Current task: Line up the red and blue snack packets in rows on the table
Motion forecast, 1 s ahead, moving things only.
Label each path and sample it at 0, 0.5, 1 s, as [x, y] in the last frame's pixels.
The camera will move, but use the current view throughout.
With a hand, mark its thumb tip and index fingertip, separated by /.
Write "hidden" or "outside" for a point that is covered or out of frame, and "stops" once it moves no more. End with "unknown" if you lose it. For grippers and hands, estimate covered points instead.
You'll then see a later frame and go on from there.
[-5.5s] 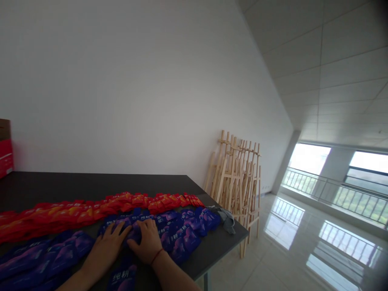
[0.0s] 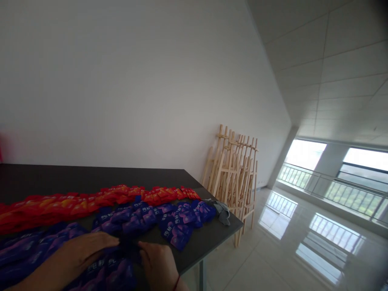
right hand: [141, 254]/[134, 247] outside/[108, 266] [168, 242]/[170, 225]

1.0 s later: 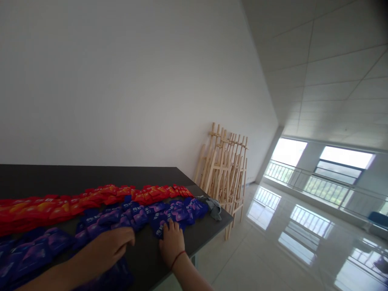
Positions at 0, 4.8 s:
blue snack packet: [165, 228] [131, 264]
left hand: [127, 245]/[134, 246] [108, 271]/[126, 261]
right hand: [160, 241]/[162, 224] [171, 244]/[170, 230]

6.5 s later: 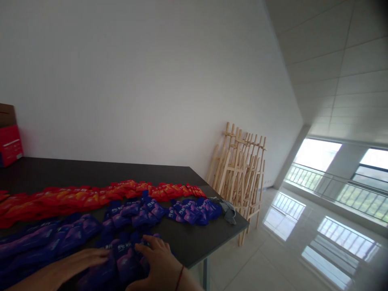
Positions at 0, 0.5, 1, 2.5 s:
blue snack packet: [128, 258] [127, 255] [129, 252] [159, 252]
right hand: outside/[134, 245] [122, 290]/[130, 247] [134, 285]/[131, 248] [178, 229]/[175, 215]

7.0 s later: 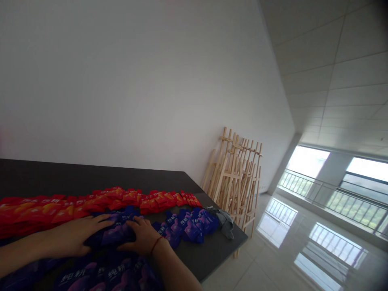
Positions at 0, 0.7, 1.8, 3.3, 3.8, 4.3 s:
blue snack packet: hidden hidden hidden hidden [165, 233] [174, 229]
right hand: [114, 255]/[125, 223] [115, 253]/[125, 222] [127, 240]/[128, 220] [125, 199]/[124, 200] [149, 206]/[142, 201] [181, 234]/[176, 225]

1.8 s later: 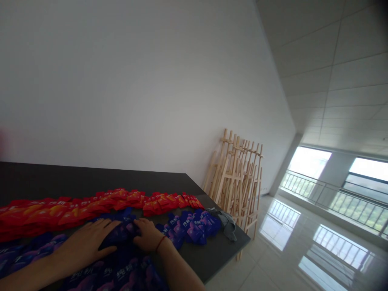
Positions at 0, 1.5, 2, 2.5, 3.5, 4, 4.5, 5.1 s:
blue snack packet: hidden hidden [168, 234] [176, 230] [170, 241] [170, 242] [171, 240] [171, 237]
blue snack packet: hidden hidden hidden hidden [177, 229] [175, 230] [176, 237] [177, 241]
blue snack packet: hidden hidden hidden hidden hidden hidden [193, 221] [194, 236]
left hand: [111, 246]/[118, 226] [121, 207]/[122, 208] [124, 204]/[125, 208] [168, 243]/[175, 243] [159, 251]/[174, 249] [163, 256]/[175, 249] unknown
right hand: [131, 242]/[131, 222] [128, 201]/[127, 202] [152, 207]/[145, 203] [183, 236]/[178, 226] [175, 235]/[177, 226] [178, 235]/[175, 225] [184, 243]/[175, 237] [199, 252]/[192, 235]

